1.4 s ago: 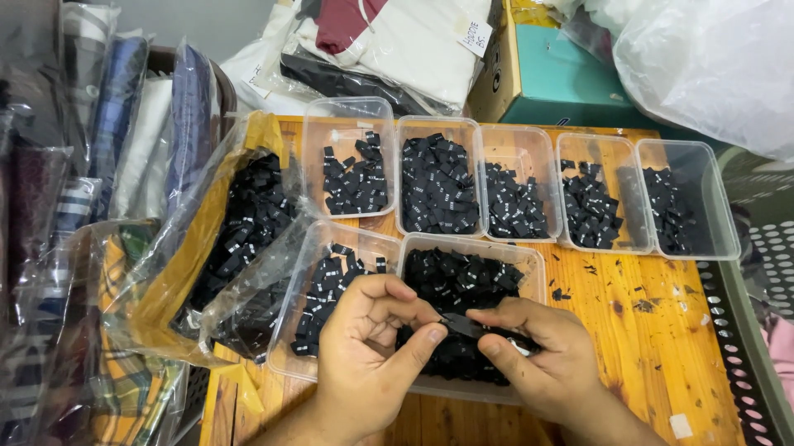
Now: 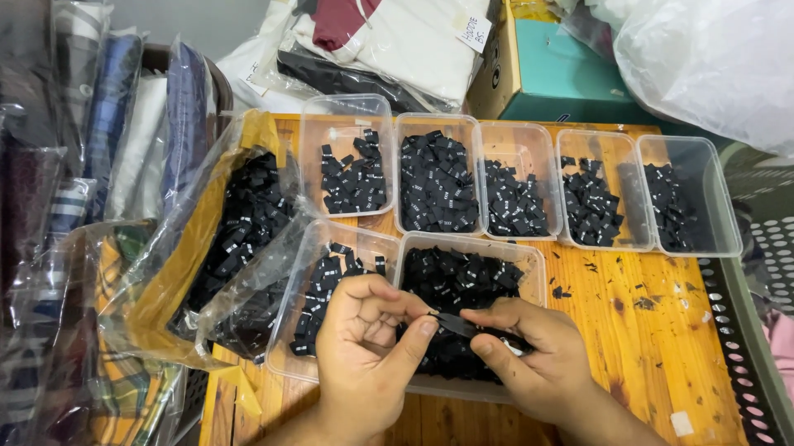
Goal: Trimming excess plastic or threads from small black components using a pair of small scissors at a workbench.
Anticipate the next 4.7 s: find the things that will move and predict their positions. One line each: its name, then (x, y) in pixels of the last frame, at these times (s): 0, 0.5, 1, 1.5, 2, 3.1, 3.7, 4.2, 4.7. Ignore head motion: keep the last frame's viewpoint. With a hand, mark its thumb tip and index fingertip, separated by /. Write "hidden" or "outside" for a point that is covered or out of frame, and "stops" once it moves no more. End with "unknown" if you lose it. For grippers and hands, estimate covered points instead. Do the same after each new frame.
small thread snips with black blades: (478, 331) (479, 330) (480, 330) (481, 331) (484, 329) (482, 333) (482, 333) (490, 324) (513, 314)
small black size label: (434, 312) (434, 314) (436, 314) (437, 315) (439, 317) (444, 322) (443, 323) (442, 312) (465, 318)
left hand: (427, 321)/(397, 300) (428, 324)/(398, 302) (429, 324)/(399, 302) (431, 325)/(401, 304) (432, 326)/(402, 305) (438, 330)/(413, 306) (439, 332)/(414, 304) (435, 322)/(411, 300) (438, 325)/(462, 327)
right hand: (478, 343)/(468, 318) (477, 341)/(470, 316) (477, 344)/(469, 317) (479, 343)/(470, 318) (481, 341)/(474, 316) (479, 345)/(472, 322) (479, 346)/(472, 320) (495, 333)/(477, 312) (487, 318)/(478, 307)

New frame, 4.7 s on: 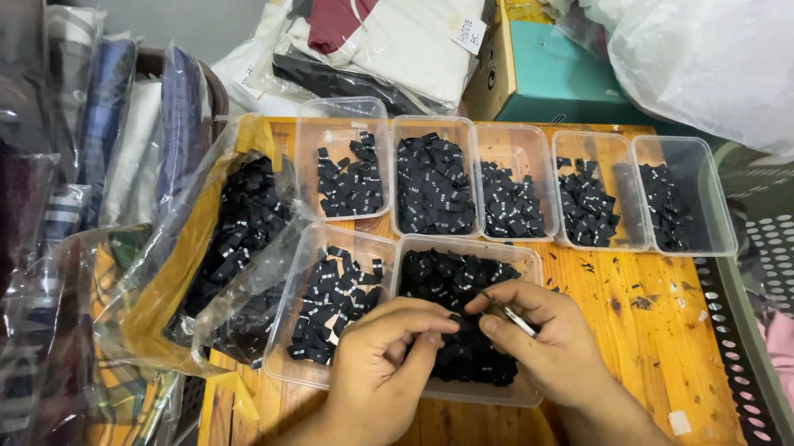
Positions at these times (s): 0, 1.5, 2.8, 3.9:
small thread snips with black blades: (510, 316) (518, 323) (525, 293) (482, 301)
left hand: (434, 329)/(458, 330) (444, 339)/(459, 303) (402, 307)/(398, 313) (379, 295)/(373, 287)
right hand: (483, 321)/(475, 309) (477, 333)/(481, 340) (494, 295)/(505, 281) (475, 305)/(483, 287)

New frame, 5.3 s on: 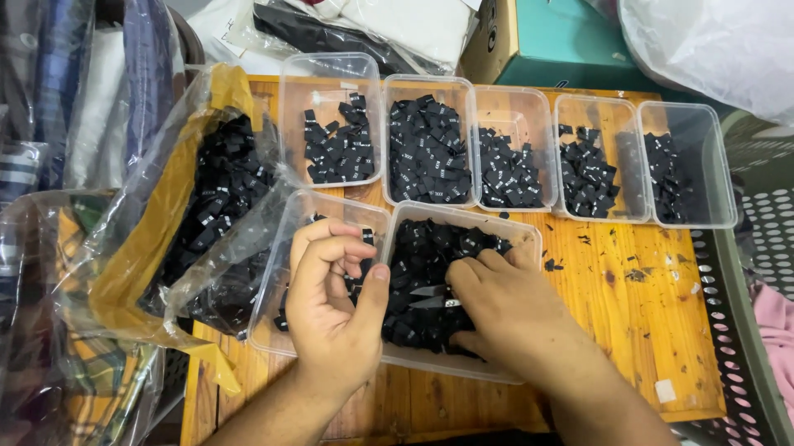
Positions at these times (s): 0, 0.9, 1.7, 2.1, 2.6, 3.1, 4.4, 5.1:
small thread snips with black blades: (447, 299) (543, 260) (554, 250) (540, 268) (456, 306) (411, 289) (532, 263) (520, 289)
small black size label: hidden (467, 297) (480, 274) hidden hidden hidden hidden hidden
left hand: (376, 264)/(372, 255) (467, 327)/(464, 295) (441, 296)/(445, 286) (434, 293)/(447, 279) (385, 250)/(391, 241) (335, 256)/(338, 245) (421, 295)/(414, 262) (424, 299)/(434, 272)
right hand: (461, 343)/(464, 292) (483, 284)/(530, 285) (508, 285)/(494, 266) (500, 281)/(531, 286) (434, 332)/(448, 309) (407, 316)/(422, 291) (477, 272)/(521, 287) (450, 317)/(501, 303)

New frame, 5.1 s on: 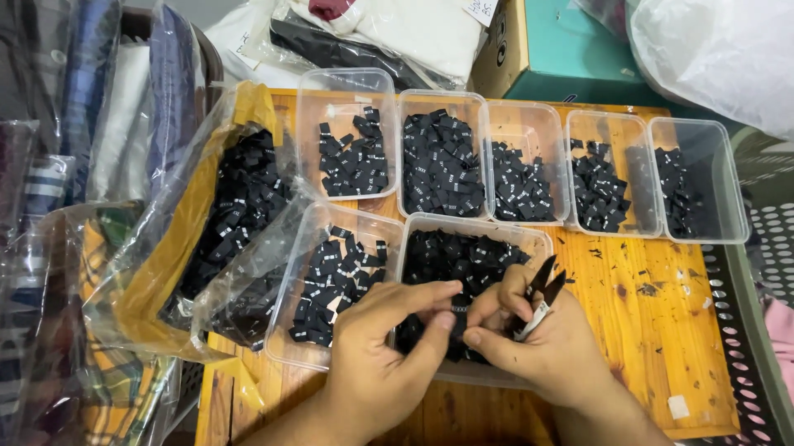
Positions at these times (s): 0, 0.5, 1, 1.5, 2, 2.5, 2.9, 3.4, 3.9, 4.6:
small thread snips with black blades: (540, 305) (549, 298) (558, 301) (553, 297) (540, 301) (502, 308) (486, 312) (467, 319) stops
small black size label: (459, 315) (456, 311) (458, 309) (463, 314) (463, 320) (427, 289) (435, 292) (439, 297) (440, 305) (440, 306)
left hand: (447, 315)/(458, 288) (442, 312)/(455, 289) (447, 311)/(452, 292) (452, 316)/(456, 303) (456, 320)/(466, 313) (428, 299)/(419, 285) (430, 303)/(430, 288) (431, 307)/(430, 298) (434, 312)/(435, 303) (437, 313)/(436, 307)
right hand: (468, 332)/(520, 319) (481, 327)/(532, 316) (477, 325)/(535, 314) (474, 318)/(527, 309) (471, 322)/(527, 317) (504, 317)/(476, 315) (495, 325)/(459, 305) (474, 339)/(455, 313) (470, 342)/(459, 338) (471, 339)/(458, 336)

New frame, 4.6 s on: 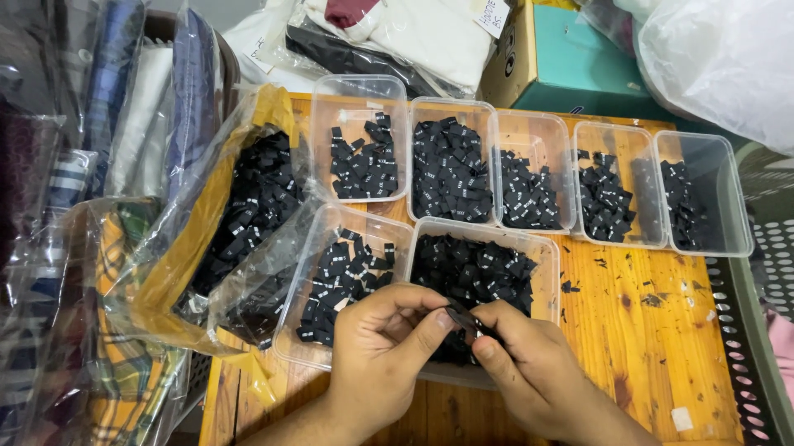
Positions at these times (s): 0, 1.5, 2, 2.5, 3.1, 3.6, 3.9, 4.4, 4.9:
small thread snips with black blades: (473, 326) (474, 330) (475, 329) (475, 330) (476, 328) (498, 298) (493, 298) (518, 315) (521, 313)
small black size label: (452, 307) (453, 314) (453, 314) (453, 314) (453, 313) (456, 294) (456, 294) (475, 325) (476, 321)
left hand: (448, 314)/(447, 308) (452, 322)/(451, 316) (451, 323)/(449, 319) (453, 322)/(452, 322) (453, 324)/(452, 324) (447, 308)/(452, 291) (444, 306)/(451, 294) (466, 333)/(468, 288) (471, 333)/(466, 282)
right hand: (480, 342)/(466, 339) (479, 349)/(459, 342) (478, 348)/(461, 342) (480, 346)/(467, 345) (479, 345)/(469, 345) (513, 317)/(498, 335) (506, 319)/(488, 326) (489, 320)/(482, 321) (489, 317)/(488, 316)

